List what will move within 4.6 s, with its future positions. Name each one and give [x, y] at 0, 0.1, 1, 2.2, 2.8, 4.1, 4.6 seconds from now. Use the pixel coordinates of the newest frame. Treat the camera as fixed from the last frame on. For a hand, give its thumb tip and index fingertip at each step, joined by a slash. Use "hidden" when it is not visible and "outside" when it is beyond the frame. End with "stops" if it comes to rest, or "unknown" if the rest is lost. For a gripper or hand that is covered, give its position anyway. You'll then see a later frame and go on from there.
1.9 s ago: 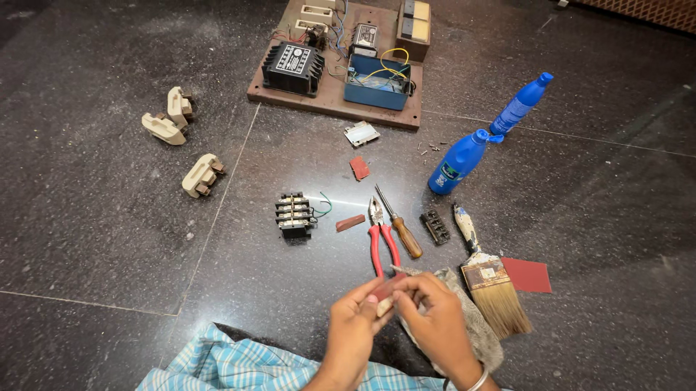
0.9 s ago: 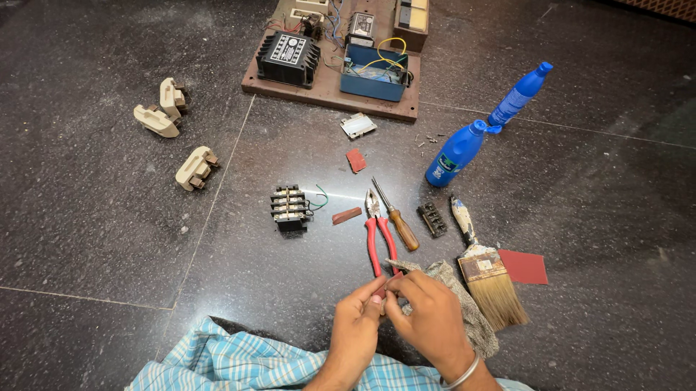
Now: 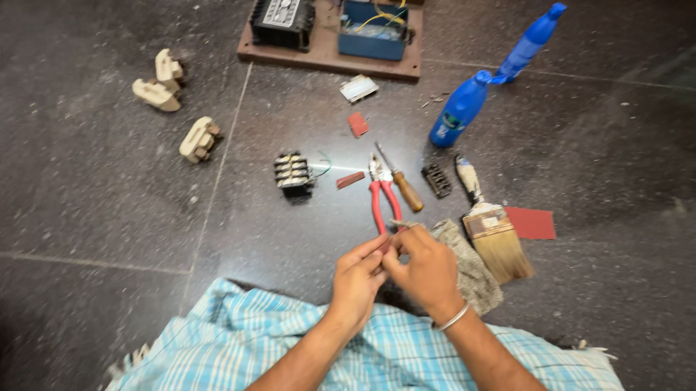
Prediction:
right hand: [388, 248]/[396, 247] [386, 251]/[395, 251] [380, 257]/[388, 257] [388, 251]/[394, 251] [376, 257]/[386, 255] [422, 227]/[419, 242] [415, 236]/[411, 235]

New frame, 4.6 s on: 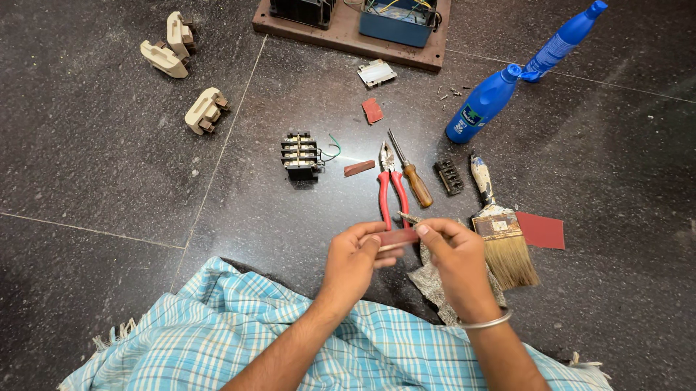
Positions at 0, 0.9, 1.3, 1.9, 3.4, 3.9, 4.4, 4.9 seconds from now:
left hand: [375, 234]/[387, 225] [385, 246]/[385, 232] [381, 246]/[385, 232] [383, 246]/[387, 234] [383, 247]/[389, 235] [390, 251]/[394, 236] [388, 252]/[394, 239] [387, 255]/[391, 241]
right hand: [423, 230]/[418, 229] [397, 241]/[399, 239] [395, 243]/[394, 242] [395, 243]/[399, 243] [393, 250]/[399, 247] [404, 242]/[407, 242] [405, 245]/[401, 248] [401, 246]/[396, 248]

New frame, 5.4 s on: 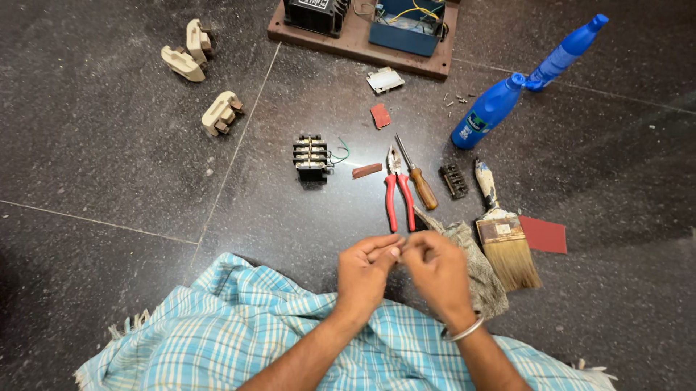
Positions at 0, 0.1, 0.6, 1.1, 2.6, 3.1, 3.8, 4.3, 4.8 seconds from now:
folded red sandpaper strip: [400, 245] [400, 245] [402, 247] [400, 246] [433, 243] [427, 245] [420, 240] [422, 245] [418, 246]
tiny metal contact piece: hidden hidden hidden hidden [396, 226] [407, 241] [411, 240] [413, 243] hidden
left hand: [396, 249]/[399, 236] [396, 247]/[399, 235] [395, 242]/[399, 234] [396, 243]/[400, 233] [390, 229]/[396, 232] [401, 238]/[405, 238] stops
right hand: [410, 248]/[407, 249] [403, 250]/[403, 250] [409, 249]/[411, 246] [406, 250]/[406, 242] [430, 243]/[428, 236] [428, 243]/[422, 236] [420, 236]/[420, 211] [426, 232]/[431, 220] [418, 240]/[424, 230]

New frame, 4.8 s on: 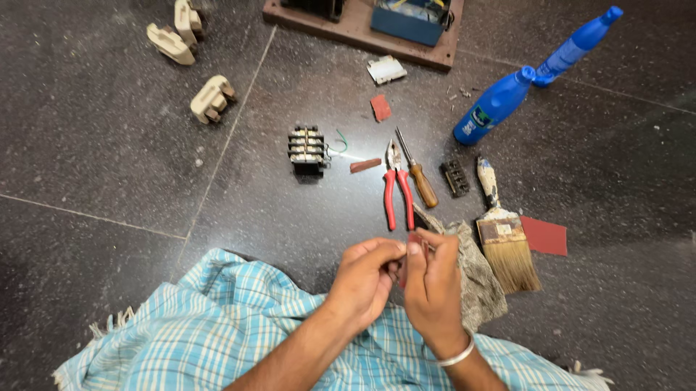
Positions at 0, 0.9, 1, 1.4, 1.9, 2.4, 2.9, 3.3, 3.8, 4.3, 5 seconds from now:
folded red sandpaper strip: [414, 252] [412, 259] [415, 252] [414, 255] [453, 248] [433, 253] [435, 256] [437, 264] [417, 255] [420, 248] [408, 258]
left hand: [396, 245]/[401, 252] [401, 253]/[404, 259] [401, 254]/[404, 260] [398, 253]/[401, 258] [401, 252]/[405, 257] [410, 254]/[415, 257] [407, 254]/[410, 255] [407, 255]/[403, 234] [403, 252]/[398, 244] [409, 264]/[393, 260] [398, 255]/[381, 253]
right hand: [415, 245]/[420, 235] [420, 247]/[424, 242] [421, 239]/[427, 235] [418, 249]/[425, 238] [466, 229]/[456, 229] [438, 247]/[429, 243] [441, 250]/[433, 244] [443, 251]/[439, 257] [423, 250]/[425, 268] [430, 244]/[430, 247] [418, 252]/[419, 258]

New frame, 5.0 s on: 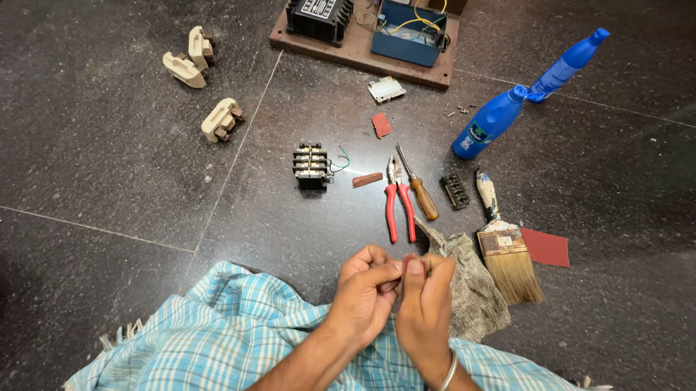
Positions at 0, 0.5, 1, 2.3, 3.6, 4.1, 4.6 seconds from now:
folded red sandpaper strip: [408, 267] [404, 274] [404, 270] [410, 279] [398, 289] [456, 271] [438, 274]
left hand: [398, 265]/[381, 263] [396, 264]/[381, 261] [395, 264]/[380, 263] [404, 265]/[390, 272] [402, 258]/[388, 264] [397, 263]/[375, 262] [399, 269]/[400, 259]
right hand: [416, 262]/[419, 267] [414, 264]/[413, 268] [414, 263]/[412, 268] [420, 269]/[400, 266] [413, 256]/[392, 265] [469, 238]/[459, 246] [440, 274]/[441, 244]

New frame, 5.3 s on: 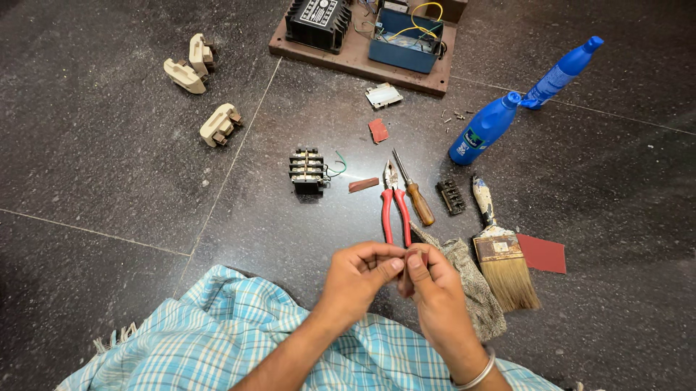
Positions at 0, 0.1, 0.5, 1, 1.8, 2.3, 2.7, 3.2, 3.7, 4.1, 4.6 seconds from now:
left hand: [400, 263]/[406, 253] [401, 264]/[403, 255] [406, 266]/[411, 253] [405, 271]/[412, 263] [401, 272]/[409, 259] [403, 271]/[404, 263] [397, 268]/[402, 261] [395, 265]/[396, 263] [398, 271]/[400, 267] stops
right hand: [415, 256]/[402, 257] [418, 255]/[403, 257] [424, 255]/[407, 257] [424, 255]/[405, 266] [420, 252]/[404, 270] [421, 251]/[403, 272] [412, 257]/[401, 260] [431, 257]/[414, 244] [415, 269]/[407, 262] [416, 276]/[398, 269] [417, 259]/[402, 279]

